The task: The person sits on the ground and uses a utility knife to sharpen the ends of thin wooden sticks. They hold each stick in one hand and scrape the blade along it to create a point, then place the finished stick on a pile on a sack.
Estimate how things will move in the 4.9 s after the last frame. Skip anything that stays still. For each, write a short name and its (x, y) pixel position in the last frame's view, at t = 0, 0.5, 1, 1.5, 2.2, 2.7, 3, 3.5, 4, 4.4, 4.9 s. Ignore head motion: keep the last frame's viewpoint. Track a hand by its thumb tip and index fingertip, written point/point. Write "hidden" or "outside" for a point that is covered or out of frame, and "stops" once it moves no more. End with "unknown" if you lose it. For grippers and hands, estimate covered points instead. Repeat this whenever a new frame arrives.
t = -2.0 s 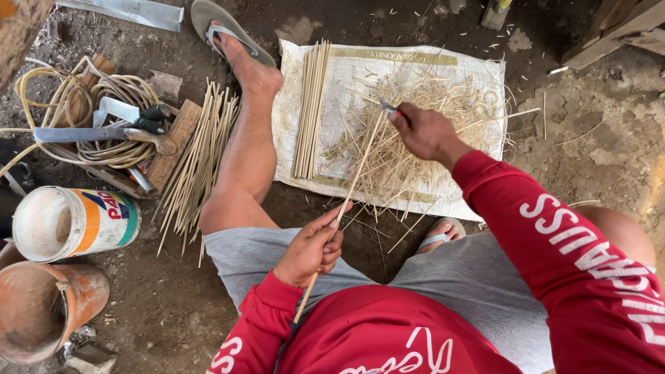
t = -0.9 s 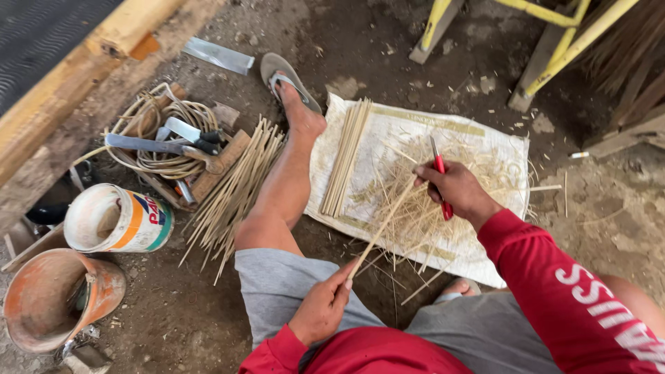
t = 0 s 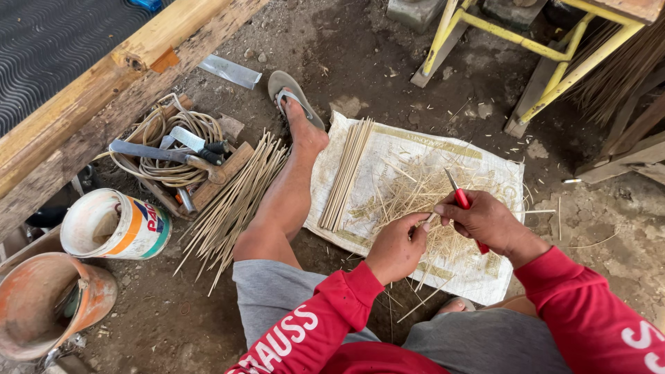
red utility knife: (465, 209) (450, 203) (437, 218) (439, 221) (448, 210) (440, 214) (439, 211) (437, 215) (435, 214) (434, 212) (448, 206)
thin wooden stick: (428, 220) (408, 204) (404, 217) (408, 217) (410, 214) (411, 212) (408, 213) (407, 212) (407, 214) (406, 212) (404, 202)
left hand: (429, 225)/(430, 221) (411, 206)/(419, 206) (418, 215)/(420, 217) (423, 212)/(422, 219) (429, 207)/(424, 205) (427, 206)/(426, 214) (427, 203)/(424, 214) (417, 208)/(420, 212) (423, 208)/(423, 216) (421, 204)/(420, 205) (410, 198)/(415, 191)
right hand: (437, 208)/(437, 215) (439, 204)/(435, 176) (422, 222)/(421, 182) (425, 224)/(422, 187) (434, 210)/(437, 179) (427, 219)/(425, 182) (427, 215)/(422, 184) (423, 219)/(424, 178) (423, 220)/(421, 182) (424, 217)/(418, 183) (432, 204)/(429, 175)

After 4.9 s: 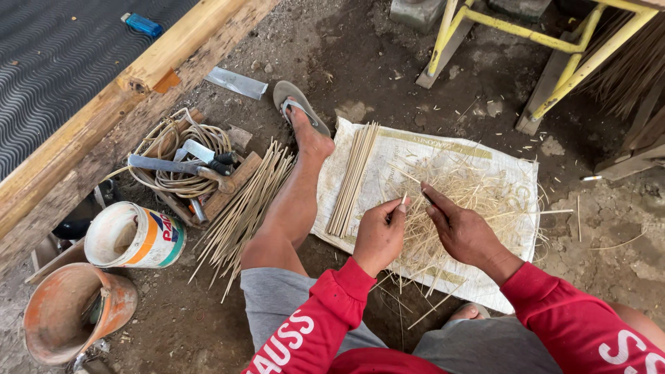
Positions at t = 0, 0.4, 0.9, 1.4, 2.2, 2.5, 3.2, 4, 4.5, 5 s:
red utility knife: (445, 213) (435, 213) (431, 216) (432, 217) (432, 214) (432, 215) (439, 209) (435, 216) (444, 210) (437, 216)
left hand: (405, 206)/(410, 198) (407, 205)/(410, 197) (416, 205)/(415, 209) (417, 207)/(417, 205) (420, 205)/(421, 198) (419, 205)/(417, 204) (413, 208)/(419, 195) (418, 208)/(421, 204) (413, 212)/(419, 197) (421, 208)/(424, 211)
right hand: (428, 211)/(425, 182) (424, 217)/(425, 177) (420, 221)/(420, 177) (418, 222)/(420, 185) (420, 218)/(421, 183) (420, 220)/(420, 183) (427, 210)/(430, 176) (421, 221)/(418, 182) (429, 215)/(431, 175) (425, 222)/(421, 184)

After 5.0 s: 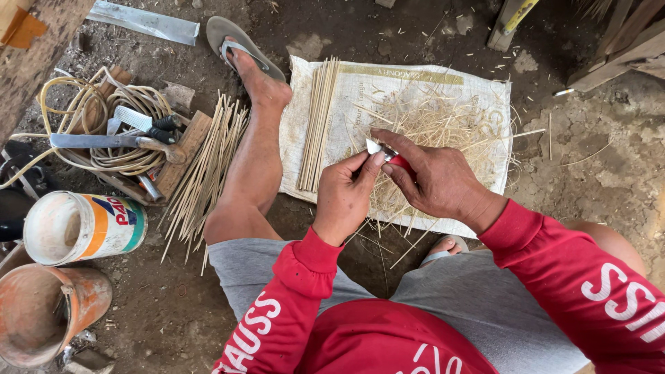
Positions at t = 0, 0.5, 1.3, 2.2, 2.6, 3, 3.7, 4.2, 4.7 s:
thin wooden stick: (364, 166) (360, 168) (354, 179) (359, 174) (365, 177) (365, 178) (367, 176) (368, 174) (354, 163)
left hand: (382, 157)/(387, 159) (379, 157)/(382, 168) (377, 162)/(385, 152) (379, 161)/(385, 167) (383, 165)/(385, 181) (386, 168)/(389, 178) (382, 165)/(388, 158) (382, 167)/(387, 149) (364, 150)/(371, 141)
right hand: (389, 172)/(379, 128) (385, 174)/(374, 133) (382, 174)/(375, 120) (384, 175)/(374, 133) (388, 178)/(376, 138) (390, 180)/(376, 143) (400, 170)/(391, 130) (391, 177)/(381, 131) (394, 161)/(382, 116)

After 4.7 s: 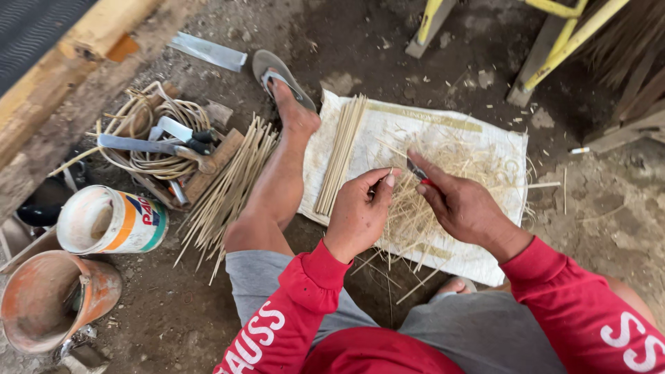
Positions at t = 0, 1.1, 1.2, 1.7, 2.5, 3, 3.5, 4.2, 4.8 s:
red utility knife: (429, 183) (456, 157) (466, 141) (434, 151) (405, 209) (426, 207) (449, 180) (565, 129) (420, 187)
thin wooden stick: (383, 188) (374, 148) (388, 145) (413, 146) (380, 201) (388, 217) (393, 217) (390, 229) (382, 190)
left hand: (395, 177)/(401, 171) (246, 171)/(256, 160) (262, 185)/(271, 177) (363, 206)/(361, 189) (381, 209)/(388, 218) (391, 217)/(401, 218) (397, 220)/(398, 238) (384, 239)/(384, 247) (382, 201)/(387, 192)
right hand: (419, 191)/(412, 150) (434, 136)/(430, 138) (441, 126)/(437, 128) (406, 147)/(408, 140) (397, 213)/(406, 212) (410, 203)/(418, 206) (434, 174)/(445, 182) (555, 128)/(568, 136) (413, 192)/(423, 187)

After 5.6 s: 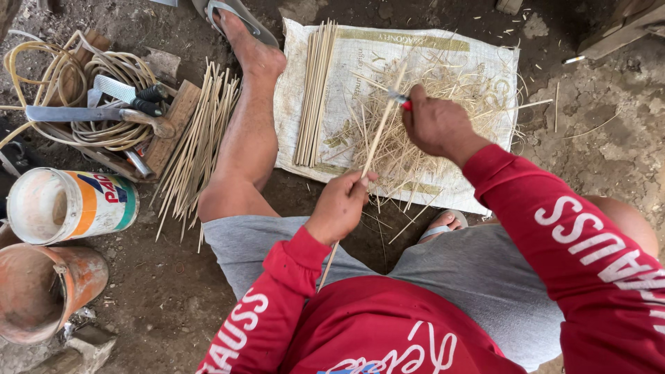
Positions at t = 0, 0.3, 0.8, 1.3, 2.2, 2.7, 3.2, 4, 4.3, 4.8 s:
red utility knife: (414, 107) (413, 114) (399, 127) (376, 165) (425, 109) (376, 167) (405, 125) (379, 163) (416, 113) (429, 109)
thin wooden stick: (364, 175) (355, 192) (342, 175) (353, 159) (349, 209) (352, 176) (353, 206) (355, 165) (364, 191) (348, 195)
left hand: (366, 181)/(376, 178) (356, 200)/(367, 201) (341, 188)/(347, 173) (354, 165)/(361, 169) (348, 216)/(361, 213) (356, 174)/(364, 173) (355, 208)/(369, 202) (358, 163)/(367, 162) (365, 193)/(376, 184) (348, 202)/(359, 191)
right hand: (404, 107)/(415, 113) (407, 115)/(421, 114) (389, 132)/(401, 135) (366, 170)/(376, 161) (415, 107)/(426, 118) (365, 174)/(378, 168) (394, 125)/(406, 132) (368, 167)/(379, 163) (404, 113)/(414, 124) (410, 109)/(423, 126)

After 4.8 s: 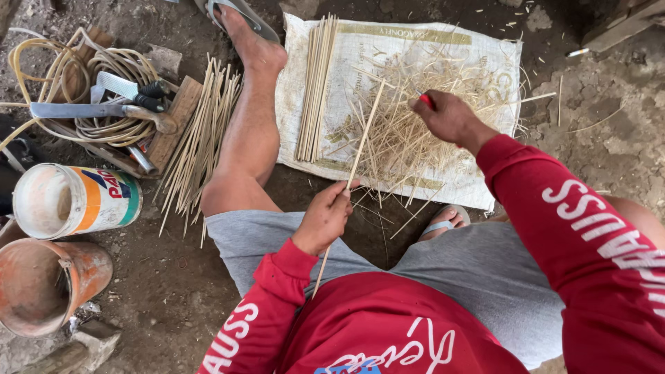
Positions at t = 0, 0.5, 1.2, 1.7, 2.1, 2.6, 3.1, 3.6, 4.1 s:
red utility knife: (428, 102) (426, 97) (421, 99) (377, 148) (411, 108) (395, 123) (367, 156) (401, 114) (392, 118)
thin wooden stick: (348, 188) (362, 175) (351, 165) (352, 152) (351, 195) (338, 197) (346, 164) (351, 186) (343, 186)
left hand: (347, 195)/(358, 184) (362, 182)/(373, 177) (351, 174)/(361, 167) (354, 155)/(366, 150) (351, 201)/(363, 197) (339, 197)/(347, 191) (352, 158)/(358, 166) (353, 189)/(363, 184) (345, 189)/(355, 181)
right hand: (409, 101)/(423, 119) (408, 101)/(408, 113) (407, 100)/(415, 109) (368, 152)/(378, 146) (399, 107)/(410, 119) (387, 125)/(393, 131) (360, 163)/(365, 160) (387, 113)/(397, 125) (374, 118)/(383, 105)

